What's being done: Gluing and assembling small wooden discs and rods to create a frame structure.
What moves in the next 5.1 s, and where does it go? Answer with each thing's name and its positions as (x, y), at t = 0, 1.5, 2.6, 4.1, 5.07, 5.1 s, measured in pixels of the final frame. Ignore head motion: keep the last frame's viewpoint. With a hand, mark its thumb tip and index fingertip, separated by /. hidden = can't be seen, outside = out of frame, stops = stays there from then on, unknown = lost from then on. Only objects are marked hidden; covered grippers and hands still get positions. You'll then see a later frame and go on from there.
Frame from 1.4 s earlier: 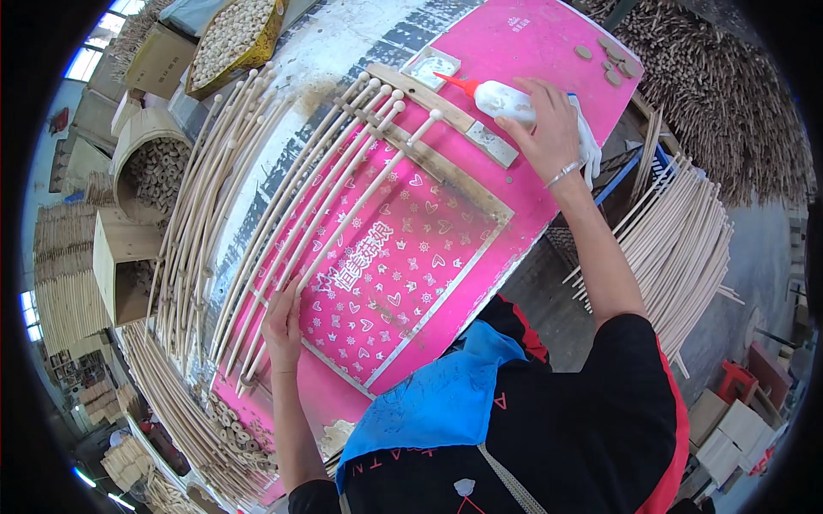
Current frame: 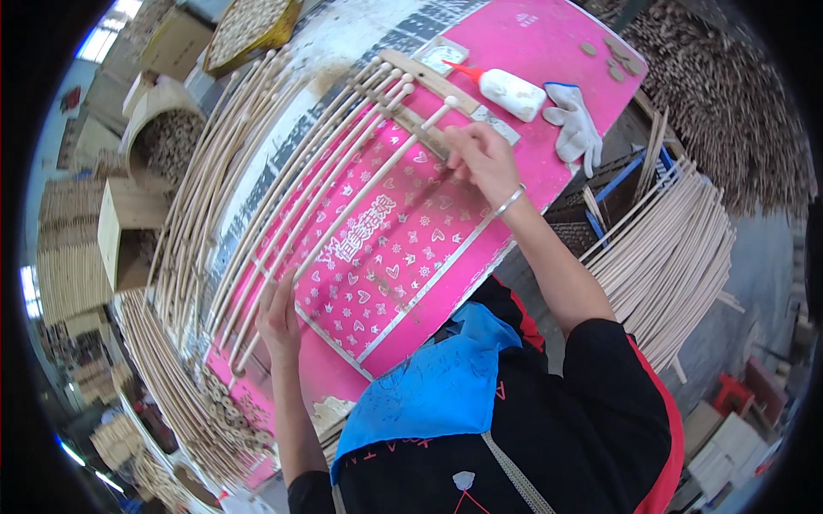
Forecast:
ball-tipped wooden rod with disc: (328, 235) (259, 326) hidden hidden hidden hidden
ball-tipped wooden rod: (300, 227) (300, 227) (300, 227) (307, 252) (310, 263) (310, 264)
left hand: (286, 292)/(290, 269) (261, 357)/(245, 343) (382, 486)/(379, 484) (237, 384)/(225, 386) (227, 380)/(232, 370) (227, 380)/(232, 370)
right hand: (446, 129)/(448, 143) (458, 172)/(450, 167) (466, 137)/(465, 133) (328, 220)/(320, 218) stops

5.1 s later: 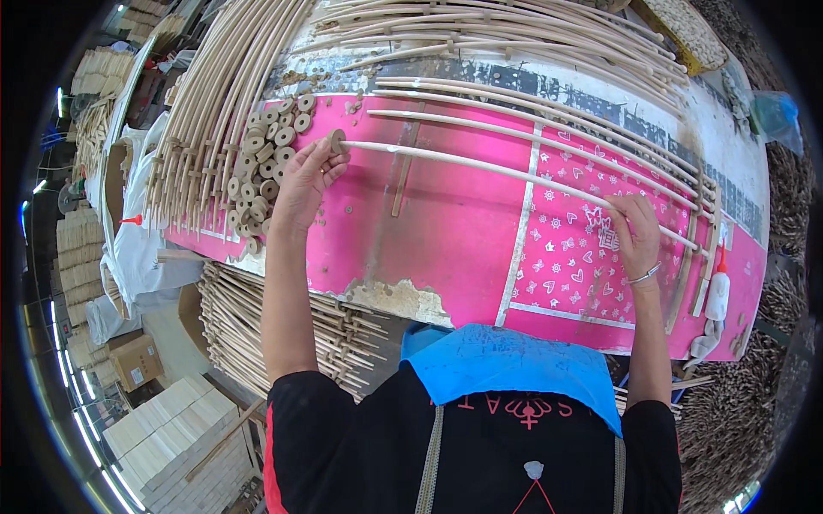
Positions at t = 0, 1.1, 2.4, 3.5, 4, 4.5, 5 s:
ball-tipped wooden rod: (525, 176) (532, 175) (571, 180) (575, 209) (575, 212) (577, 214) (584, 215)
small brown wooden disc: (336, 141) (379, 144) (420, 140) (424, 170) (416, 173) (420, 173) (427, 175)
left hand: (323, 141)/(338, 139) (363, 141)/(374, 140) (379, 153)/(383, 117) (373, 169)/(378, 144) (367, 171)/(372, 147) (370, 173)/(374, 148) (372, 173)/(380, 147)
right hand: (614, 210)/(612, 199) (607, 207)/(610, 199) (593, 193)/(601, 185) (571, 211)/(579, 210) (565, 214)/(575, 213) (564, 211)/(572, 210) (570, 214)/(580, 211)

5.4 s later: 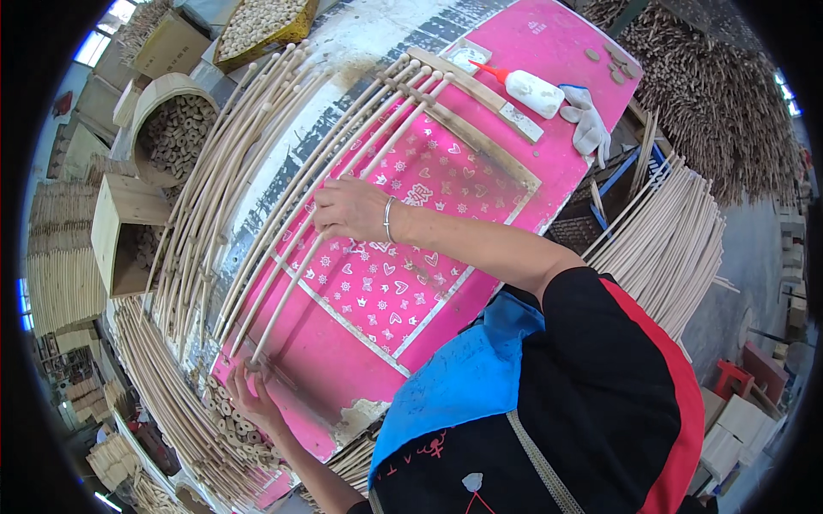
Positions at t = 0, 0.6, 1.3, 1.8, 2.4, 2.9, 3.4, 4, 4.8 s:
ball-tipped wooden rod: (324, 233) (329, 224) (325, 237) (325, 234) (308, 228) stops
ball-tipped wooden rod: (310, 216) (310, 216) (310, 216) (310, 216) (300, 227) (298, 258) (306, 266) (308, 265) (321, 231)
small brown wooden disc: (252, 365) (250, 348) (246, 349) (245, 347) (234, 340) stops
small brown wooden disc: hidden hidden hidden hidden hidden (225, 393) (226, 390) (238, 374) (232, 357)
left hand: (256, 375)/(242, 363) (254, 358)/(239, 345) (257, 354)/(241, 341) (258, 354)/(241, 340) (231, 391)/(217, 386) (234, 391)/(222, 389) (229, 393)/(228, 382) (240, 377)/(243, 367) (246, 380)/(247, 377)
right hand: (328, 243)/(330, 232) (328, 225)/(331, 217) (337, 214)/(338, 206) (334, 216)/(335, 209) (328, 184)/(326, 179) (333, 209)/(328, 203) (345, 219)/(341, 215) (342, 225)/(340, 216) (341, 212)/(342, 205)

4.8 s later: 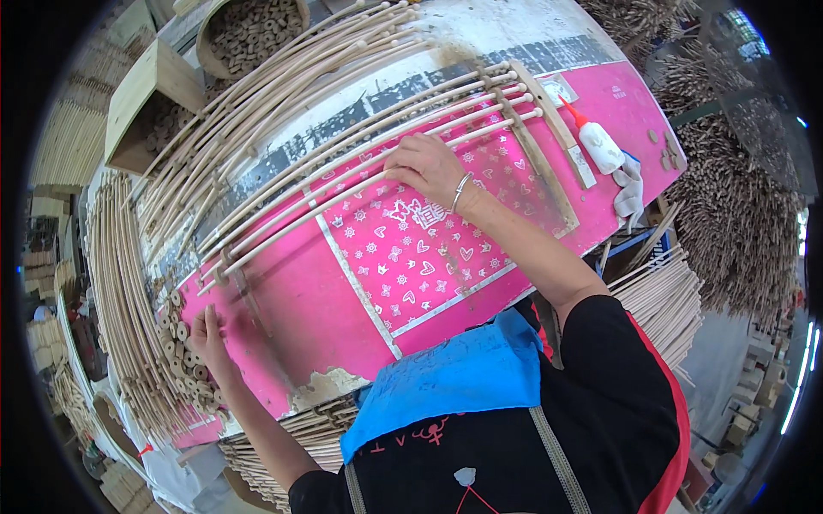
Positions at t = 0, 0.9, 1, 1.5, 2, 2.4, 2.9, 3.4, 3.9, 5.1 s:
ball-tipped wooden rod: (347, 157) (347, 157) (347, 157) (342, 160) (330, 165) (333, 195) (341, 207) (344, 208) (358, 205) (381, 190)
small brown wooden disc: hidden hidden hidden (177, 297) (169, 298) (192, 312) (209, 308) (218, 302) (226, 299) (245, 285)
left hand: (212, 309)/(213, 306) (241, 284)/(228, 267) (241, 284)/(228, 268) (183, 305)/(171, 293) (175, 299)/(169, 293) (184, 318)/(192, 308) (201, 314)/(207, 303) (211, 307)/(218, 297) (239, 312)/(220, 296) (244, 296)/(233, 279)
right hand: (391, 175)/(394, 169) (402, 171)/(400, 160) (402, 172)/(400, 160) (391, 133)/(391, 128) (386, 136)/(381, 129) (387, 171)/(382, 166) (393, 188)/(390, 179) (390, 189)/(394, 181) (398, 190)/(404, 181) (397, 188)/(399, 177)

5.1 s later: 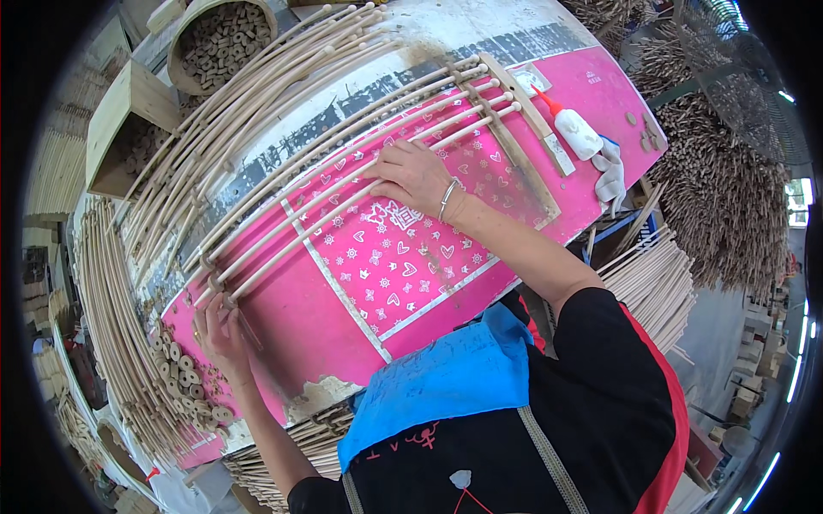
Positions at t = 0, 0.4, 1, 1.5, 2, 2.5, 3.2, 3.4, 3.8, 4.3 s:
ball-tipped wooden rod: (342, 182) (342, 182) (342, 182) (332, 182) (327, 174) (345, 190) (267, 254) (259, 432) (342, 508) hidden
ball-tipped wooden rod: (360, 194) (351, 200) (342, 202) (342, 202) (342, 202) (352, 195) (275, 258) (263, 429) (340, 504) hidden
small brown wooden disc: (215, 284) (215, 284) (215, 284) (214, 281) (188, 304) (222, 296) (231, 420) (334, 512) hidden hidden
small brown wooden disc: (231, 301) (230, 300) (229, 301) (229, 301) (229, 301) (229, 302) (241, 416) (339, 500) hidden hidden
left hand: (232, 311)/(220, 296) (236, 311)/(223, 295) (280, 275)/(260, 248) (299, 229)/(288, 206) (261, 240)/(265, 216) (296, 236)/(299, 216) (259, 328)/(252, 312) (273, 464)/(261, 460) (348, 513)/outside (348, 497)/(344, 501)
right hand: (373, 191)/(375, 180) (378, 186)/(382, 178) (408, 226)/(399, 214) (421, 250)/(416, 242) (417, 253)/(412, 246) (415, 252)/(408, 246) (422, 228)/(414, 222) (420, 220)/(411, 214) (409, 196)/(402, 189) (409, 225)/(403, 220)

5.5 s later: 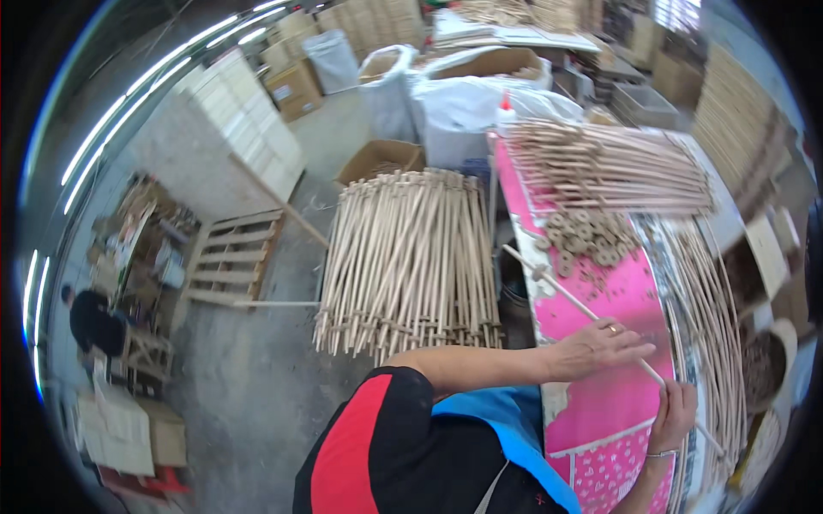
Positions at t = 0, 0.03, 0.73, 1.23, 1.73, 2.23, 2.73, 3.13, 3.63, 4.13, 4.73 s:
ball-tipped wooden rod: (617, 338) (611, 333) (363, 266) hidden hidden hidden hidden hidden hidden hidden hidden
ball-tipped wooden rod: hidden hidden hidden (682, 418) (674, 418) (656, 414) (638, 420) (639, 423) (642, 426) (646, 435) (648, 435)
small brown wooden disc: (539, 272) (519, 272) hidden hidden hidden hidden hidden hidden hidden hidden hidden
small brown wooden disc: hidden hidden hidden hidden hidden (614, 244) (628, 277) (620, 283) (631, 308) (634, 307) (642, 315)
left hand: (614, 363)/(640, 350) (602, 352)/(627, 337) (363, 273)/(361, 262) (366, 263)/(361, 249) (573, 252)/(585, 243) (611, 251)/(615, 240) (628, 268)/(629, 273) (620, 274)/(621, 279) (632, 300)/(631, 304) (634, 301)/(640, 304) (634, 312)/(633, 313)
right hand: (666, 397)/(669, 387) (660, 381)/(663, 368) (571, 364)/(569, 353) (676, 425)/(685, 417) (675, 448)/(681, 446) (662, 453)/(665, 451) (647, 458)/(652, 456) (645, 465)/(650, 462) (646, 463)/(650, 462) (653, 451)/(654, 454) (652, 451)/(655, 452)

